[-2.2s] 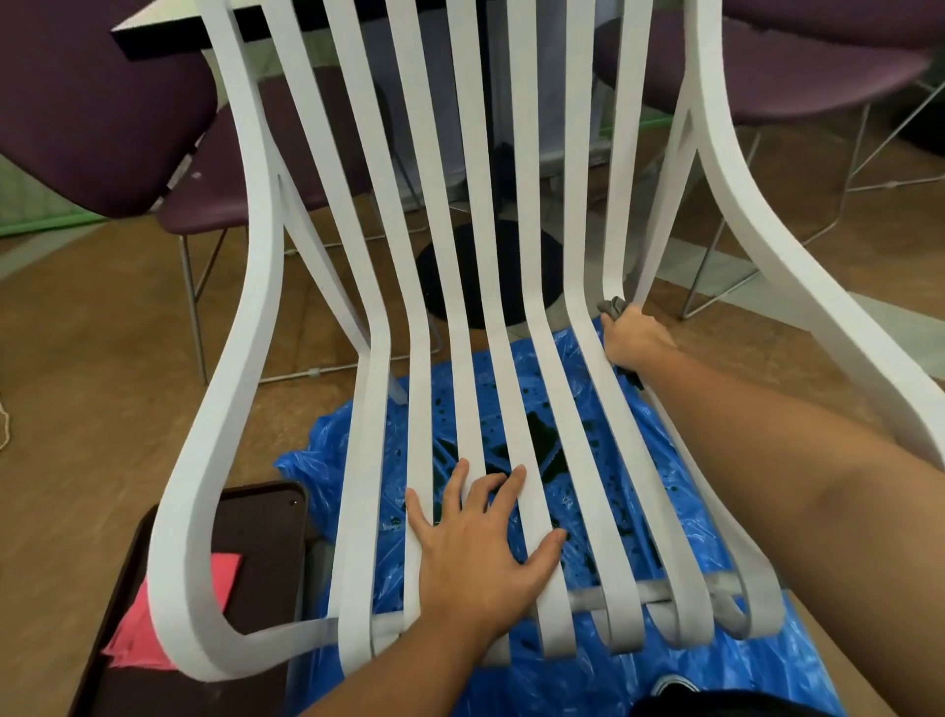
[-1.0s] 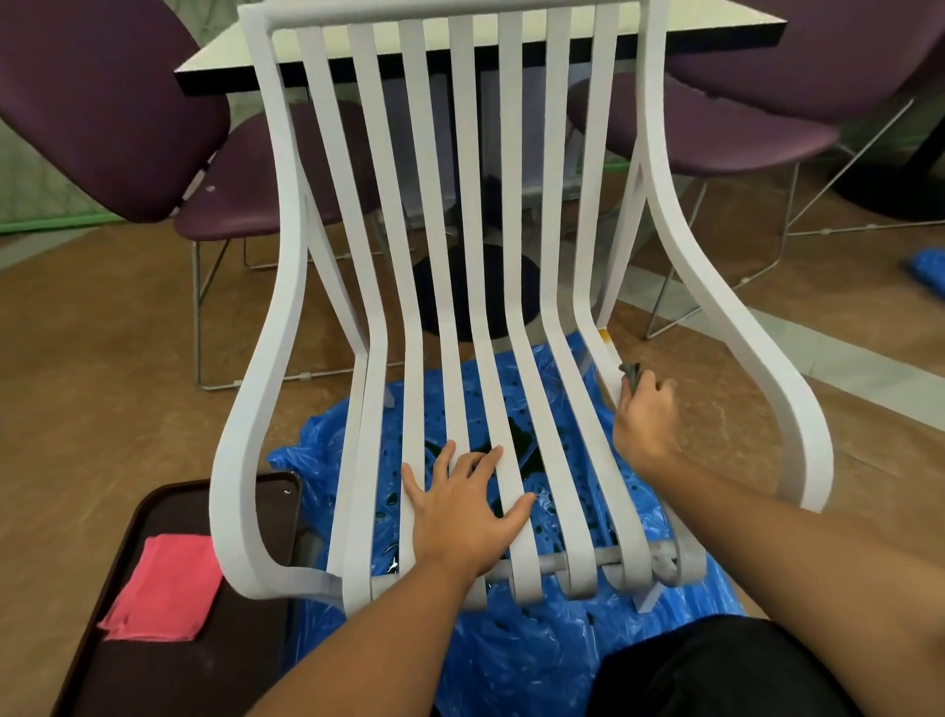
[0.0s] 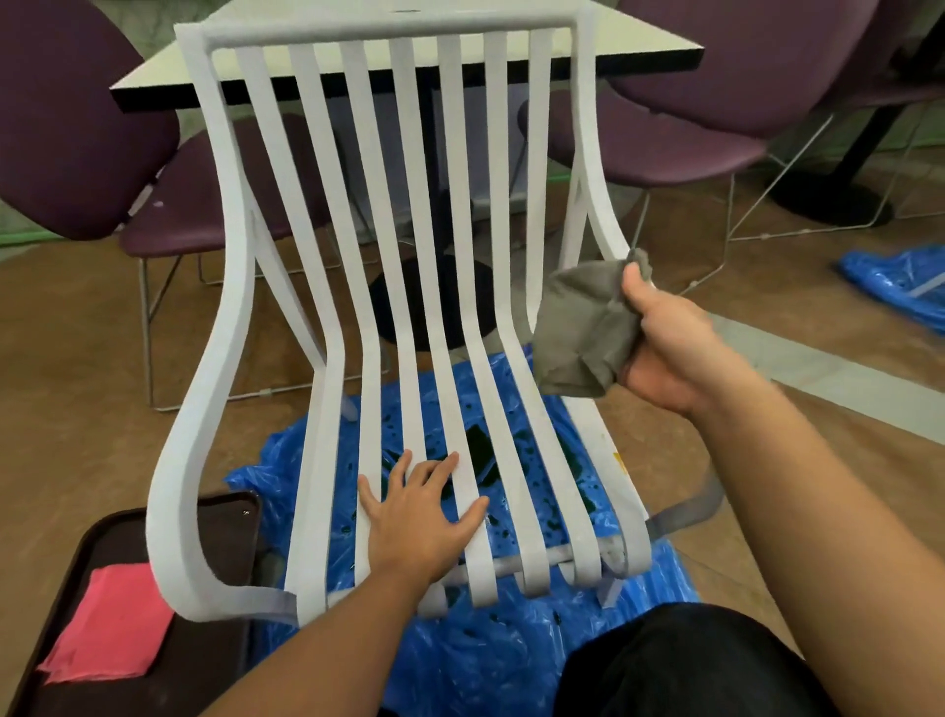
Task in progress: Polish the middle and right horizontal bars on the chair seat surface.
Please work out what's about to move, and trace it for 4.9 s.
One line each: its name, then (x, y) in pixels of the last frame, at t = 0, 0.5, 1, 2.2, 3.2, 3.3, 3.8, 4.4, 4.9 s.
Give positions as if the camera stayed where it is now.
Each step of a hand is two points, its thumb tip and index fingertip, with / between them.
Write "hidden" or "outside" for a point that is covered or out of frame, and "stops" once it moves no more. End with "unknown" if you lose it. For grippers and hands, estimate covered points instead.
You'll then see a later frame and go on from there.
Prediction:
gray cloth: (586, 327) (738, 359) (634, 470) (580, 384) (551, 337) (553, 337) (595, 421) (579, 381) (555, 340)
left hand: (482, 490)/(454, 448) (486, 490)/(456, 447) (486, 490)/(457, 447) (517, 452)/(495, 414) (521, 450)/(501, 408) stops
right hand: (623, 270)/(581, 281) (769, 320)/(730, 333) (622, 434)/(622, 463) (571, 391)/(574, 409) (553, 338)/(551, 352) (556, 333)/(554, 349) (592, 425)/(596, 444) (578, 379)/(576, 402) (559, 338)/(556, 354)

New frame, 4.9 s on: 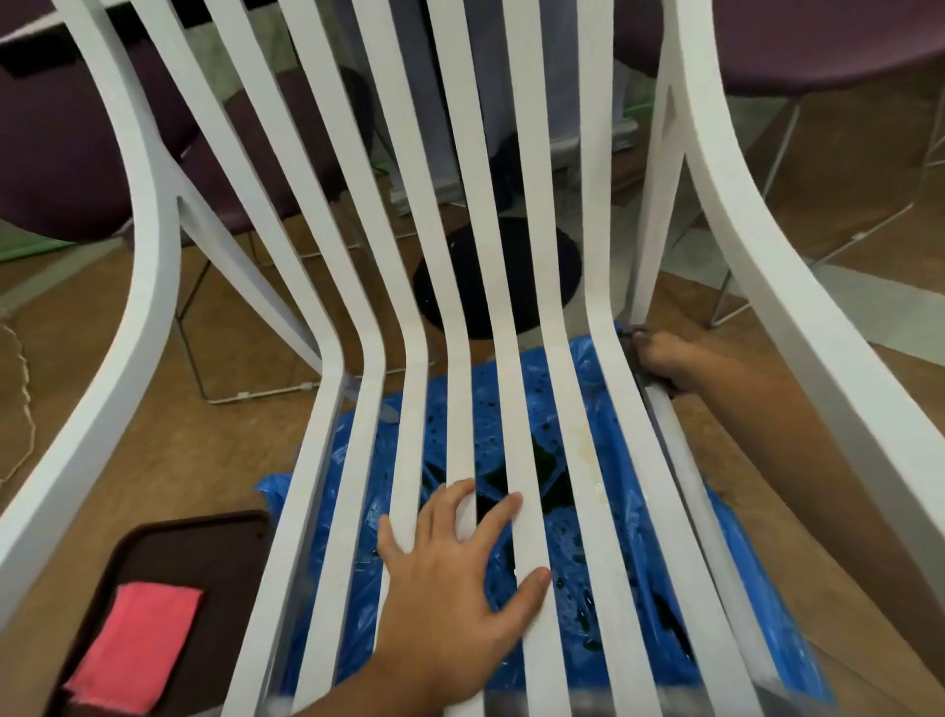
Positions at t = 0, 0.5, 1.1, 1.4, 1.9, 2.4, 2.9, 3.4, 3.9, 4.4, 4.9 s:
gray cloth: (632, 343) (673, 442) (713, 536) (662, 403) (641, 354) (818, 284) (759, 141) (551, 360) (566, 544) (576, 365) (559, 452)
left hand: (546, 567)/(518, 484) (542, 564)/(515, 486) (543, 567)/(513, 487) (544, 568)/(517, 484) (545, 571)/(520, 485) (542, 565)/(515, 486) (533, 571)/(506, 495) (531, 564)/(494, 482) (533, 565)/(491, 482) (532, 566)/(493, 483) (503, 557)/(484, 482)
right hand: (637, 342)/(633, 362) (668, 447)/(668, 485) (698, 525)/(687, 559) (658, 396)/(648, 422) (659, 333)/(647, 357) (812, 251)/(775, 291) (733, 65)/(690, 104) (577, 386)/(548, 386) (609, 564)/(575, 555) (610, 384)/(594, 376) (583, 482)/(580, 463)

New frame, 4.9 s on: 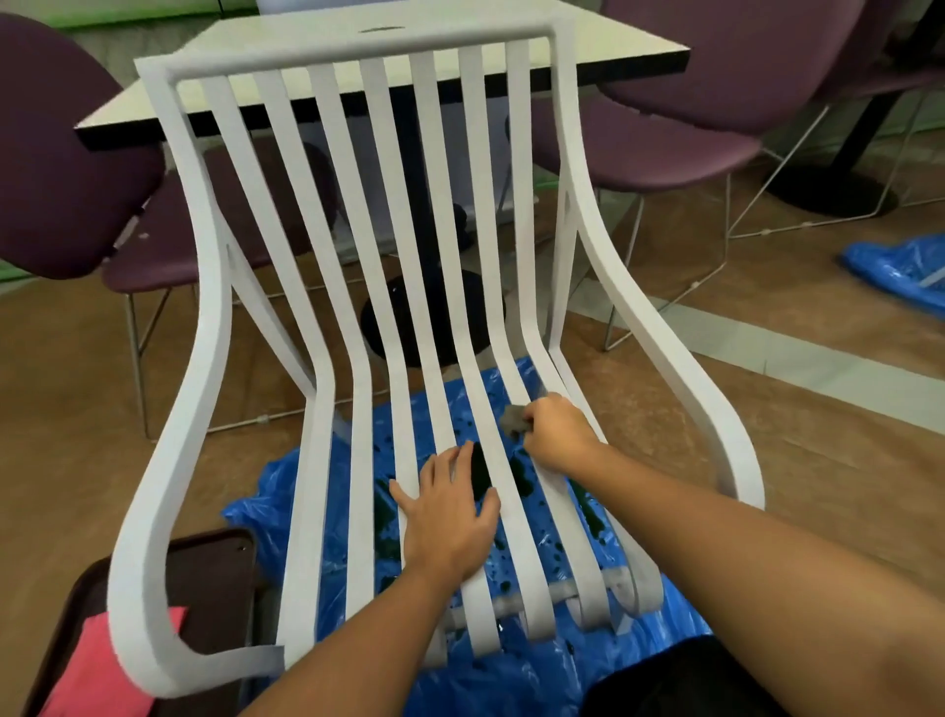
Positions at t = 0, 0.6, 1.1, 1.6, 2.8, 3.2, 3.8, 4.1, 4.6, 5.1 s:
gray cloth: (515, 421) (508, 383) (463, 464) (536, 362) (554, 537) (410, 573) (336, 597) (327, 607) outside outside
left hand: (488, 484)/(469, 440) (415, 514)/(401, 481) (409, 524)/(391, 491) (407, 523)/(391, 491) (433, 548)/(435, 533) (388, 521)/(419, 525) (336, 531)/(328, 533) (305, 530)/(301, 535) outside outside
right hand: (533, 438)/(529, 428) (528, 398)/(520, 390) (483, 472)/(481, 454) (550, 374)/(536, 360) (564, 541)/(554, 541) (368, 524)/(362, 539) (360, 510)/(336, 557) (327, 540)/(307, 557) outside outside

